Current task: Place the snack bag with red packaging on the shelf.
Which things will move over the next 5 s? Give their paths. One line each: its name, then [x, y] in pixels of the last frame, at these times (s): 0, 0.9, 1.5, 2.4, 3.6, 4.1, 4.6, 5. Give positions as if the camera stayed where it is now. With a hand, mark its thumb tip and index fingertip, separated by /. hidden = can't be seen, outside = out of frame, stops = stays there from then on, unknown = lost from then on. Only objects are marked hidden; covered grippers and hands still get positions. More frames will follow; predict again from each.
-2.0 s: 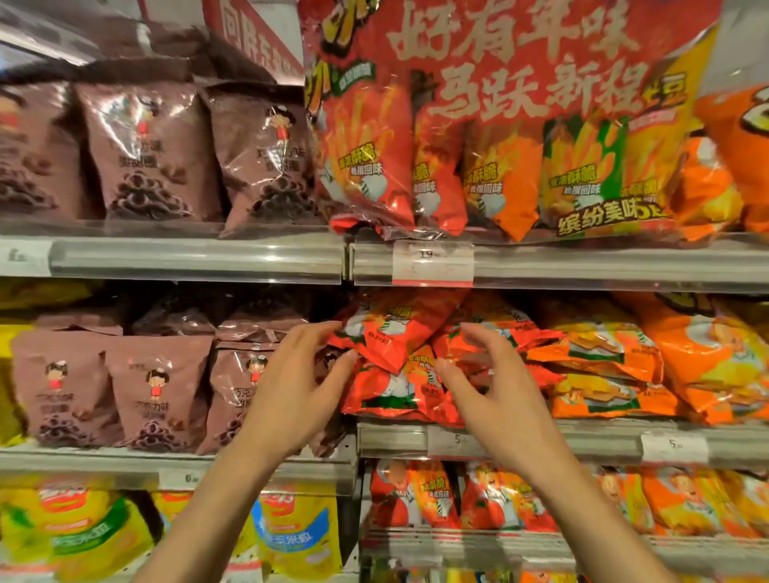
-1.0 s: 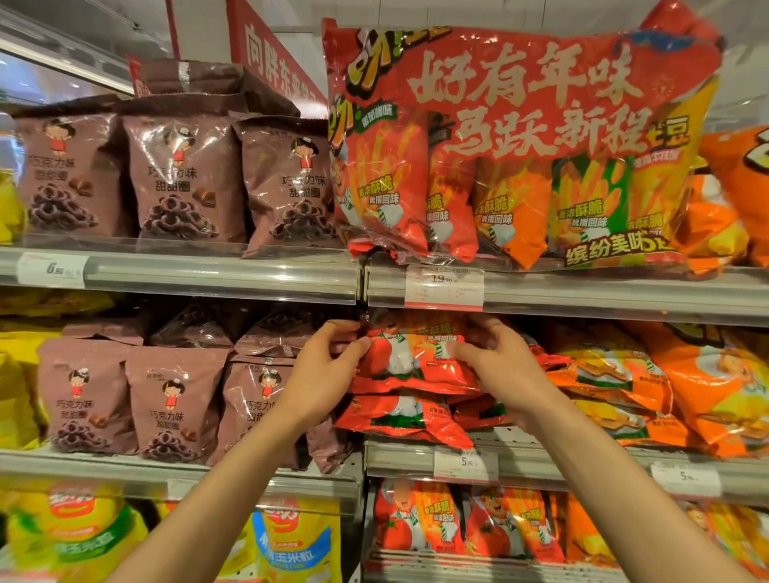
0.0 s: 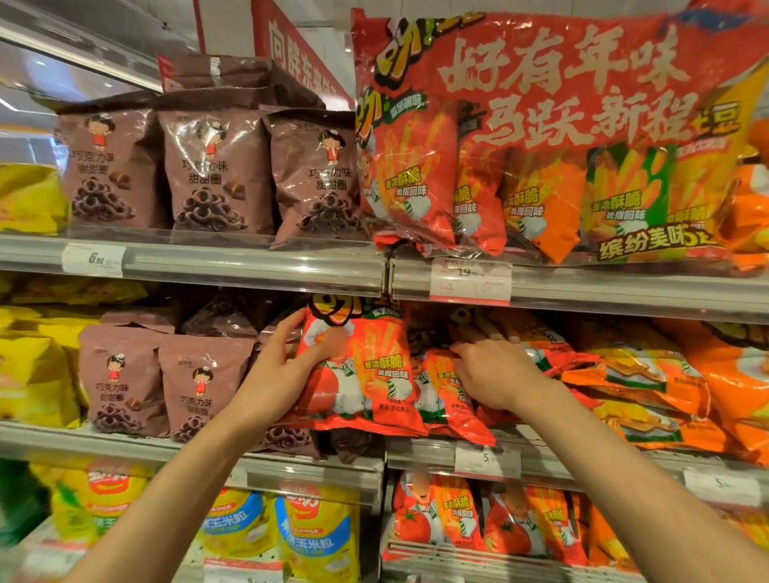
red tomato potato snack bag: [358, 367] [346, 368] [294, 369] [316, 369] [410, 367] [422, 359] [419, 364] [415, 366]
red tomato potato snack bag: [445, 394] [434, 397] [401, 380] [406, 363] hidden hidden hidden hidden
left hand: [342, 335]/[310, 302] [327, 341]/[305, 305] [263, 348]/[244, 309] [286, 357]/[266, 314] [402, 348]/[367, 312] [410, 332]/[385, 301] [400, 365]/[380, 327] [393, 368]/[377, 329]
right hand: [459, 358]/[451, 346] [409, 355]/[446, 349] [414, 346]/[436, 324] [394, 378]/[428, 354] [442, 367]/[441, 323] [432, 399]/[443, 336] [430, 422]/[435, 345] [436, 380]/[443, 337]

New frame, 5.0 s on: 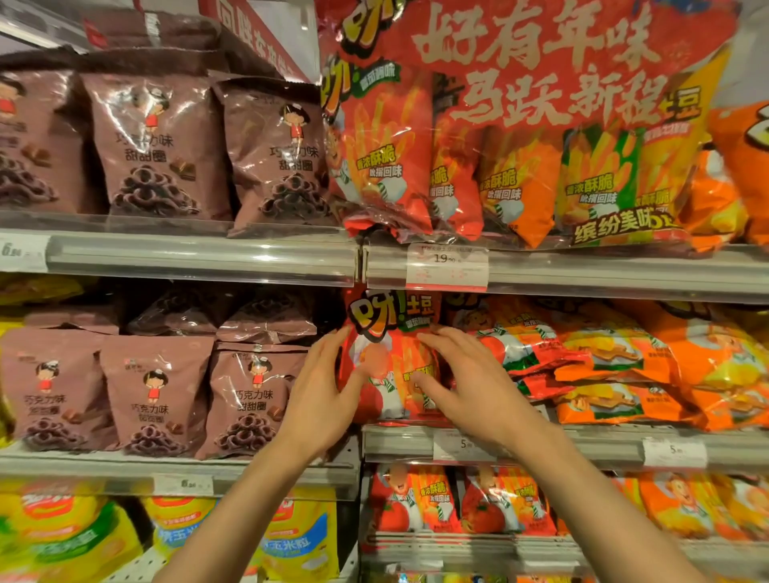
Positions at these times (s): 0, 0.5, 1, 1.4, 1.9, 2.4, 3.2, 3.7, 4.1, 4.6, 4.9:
red tomato potato snack bag: [519, 339] [519, 339] [519, 339] [519, 339] [505, 342] [512, 337] [484, 380] [423, 379] [424, 380] [421, 381] [416, 381]
red tomato potato snack bag: [541, 387] [541, 387] [541, 387] [541, 387] [541, 387] [541, 387] [502, 380] [485, 377] [483, 361] [483, 348] [476, 349]
left hand: [368, 360]/[349, 321] [385, 432]/[375, 399] [511, 455]/[479, 435] [481, 414]/[473, 390] [482, 354]/[465, 326] [471, 337]/[467, 324] [484, 362]/[437, 313] [410, 364]/[381, 317] [407, 362]/[378, 315] [404, 361]/[373, 314] [398, 363]/[369, 318]
right hand: [413, 371]/[418, 326] [531, 471]/[534, 437] [680, 480]/[675, 455] [697, 437]/[688, 418] [528, 325]/[550, 312] [524, 319]/[557, 326] [546, 372]/[544, 333] [458, 347]/[490, 332] [466, 347]/[503, 318] [485, 330]/[515, 298] [479, 338]/[501, 323]

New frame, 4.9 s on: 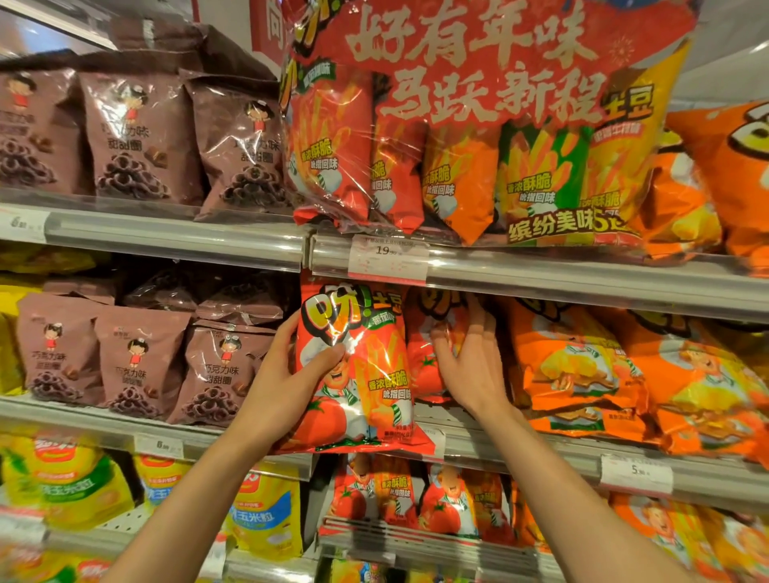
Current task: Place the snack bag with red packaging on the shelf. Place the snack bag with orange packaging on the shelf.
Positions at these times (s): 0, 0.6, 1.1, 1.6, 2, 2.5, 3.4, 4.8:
red tomato potato snack bag: [354, 367] [364, 368] [369, 370] [374, 372] [441, 364] [455, 354] stops
red tomato potato snack bag: [439, 346] [454, 344] [451, 340] [453, 340] hidden hidden hidden hidden
left hand: [336, 348]/[317, 304] [348, 349]/[328, 304] [356, 349]/[333, 303] [353, 356]/[336, 309] [435, 343]/[412, 305] [371, 362]/[354, 324] [368, 378]/[364, 350] [582, 357]/[529, 332]
right hand: [440, 335]/[468, 323] [443, 330]/[472, 303] [438, 349]/[475, 309] [449, 338]/[467, 316] [454, 339]/[496, 313] [467, 338]/[503, 309] [442, 398]/[455, 354] [724, 410]/[712, 392]

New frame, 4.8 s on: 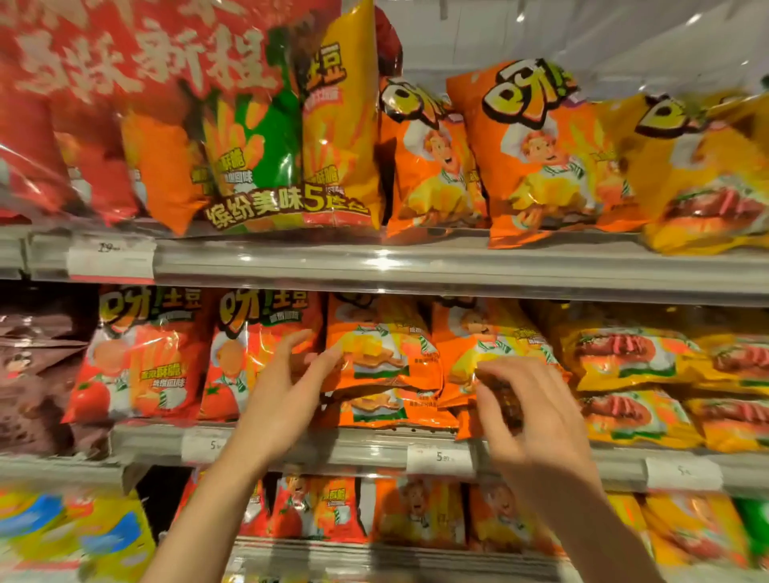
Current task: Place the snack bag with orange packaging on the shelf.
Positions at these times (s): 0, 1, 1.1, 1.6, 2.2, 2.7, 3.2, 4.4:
orange potato snack bag: [379, 343] [352, 370] [355, 366] [367, 370] [263, 379] [246, 381] [238, 379] [262, 375]
orange potato snack bag: [387, 409] hidden hidden hidden [370, 385] [378, 375] [383, 361] [368, 354]
left hand: [337, 347]/[316, 323] [321, 384]/[305, 332] [324, 386]/[307, 332] [340, 333]/[308, 297] [247, 361]/[228, 325] [224, 366]/[212, 333] [214, 361]/[203, 328] [239, 351]/[226, 322]
right hand: [481, 391]/[477, 373] [428, 330]/[439, 323] [401, 331]/[419, 308] [391, 341]/[428, 302] [365, 345]/[397, 335] [368, 345]/[410, 337] [395, 332]/[422, 314] [356, 346]/[396, 321]

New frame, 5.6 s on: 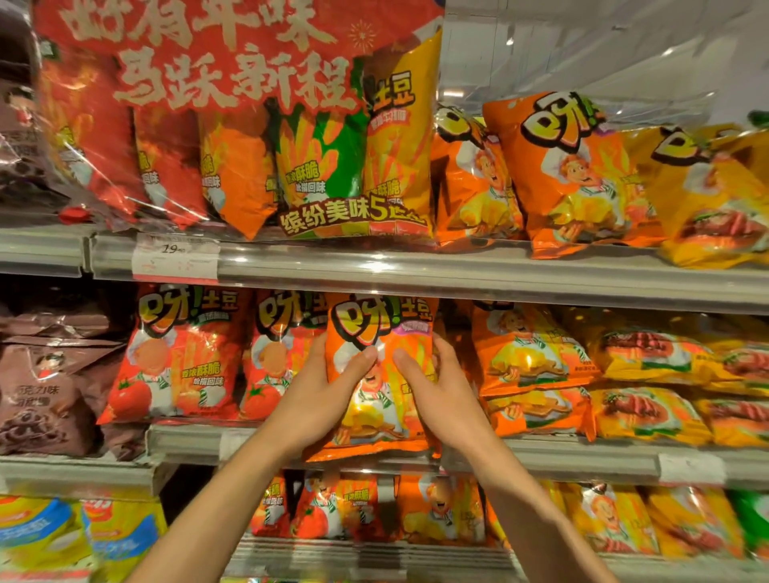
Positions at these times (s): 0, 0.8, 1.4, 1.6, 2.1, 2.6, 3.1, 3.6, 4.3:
orange potato snack bag: [379, 375] [403, 360] stops
orange potato snack bag: [529, 349] [529, 349] [529, 349] [529, 349] [529, 349] [536, 347] [536, 348] [556, 374] [479, 404]
left hand: [373, 348]/[355, 324] [321, 380]/[305, 335] [322, 385]/[322, 363] [362, 414]/[364, 396] [487, 413]/[483, 398] [555, 349]/[491, 321] [538, 341]/[485, 304] [539, 388]/[516, 335] [469, 381]/[450, 344]
right hand: [398, 347]/[425, 328] [382, 375]/[410, 331] [407, 395]/[429, 351] [475, 443]/[477, 416] [639, 447]/[619, 438] [609, 388]/[604, 349] [613, 380]/[599, 345] [616, 344]/[609, 318] [539, 389]/[539, 352]

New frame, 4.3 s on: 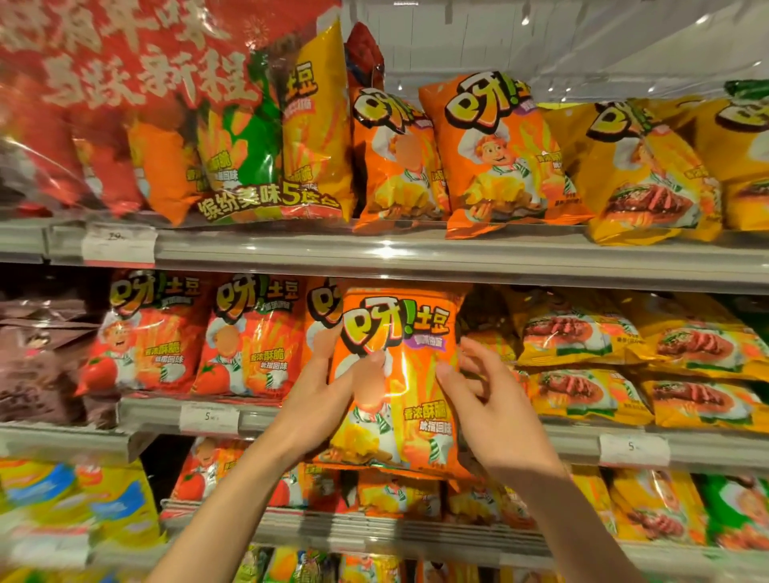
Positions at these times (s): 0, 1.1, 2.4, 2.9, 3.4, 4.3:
orange potato snack bag: [322, 319] [322, 319] [322, 319] [322, 319] [352, 341] [360, 341]
orange potato snack bag: [396, 379] [335, 366] [345, 365] [416, 367] [429, 351] [447, 346]
orange potato snack bag: [487, 331] [446, 336] [442, 325] hidden hidden hidden
left hand: [378, 355]/[368, 322] [324, 343]/[298, 309] [332, 348]/[312, 309] [400, 345]/[390, 308] [376, 351]/[342, 306] [373, 349]/[351, 310]
right hand: [440, 362]/[459, 331] [449, 316]/[470, 296] [438, 313]/[465, 288] [432, 348]/[462, 318] [466, 323]/[495, 291] [407, 355]/[466, 323]

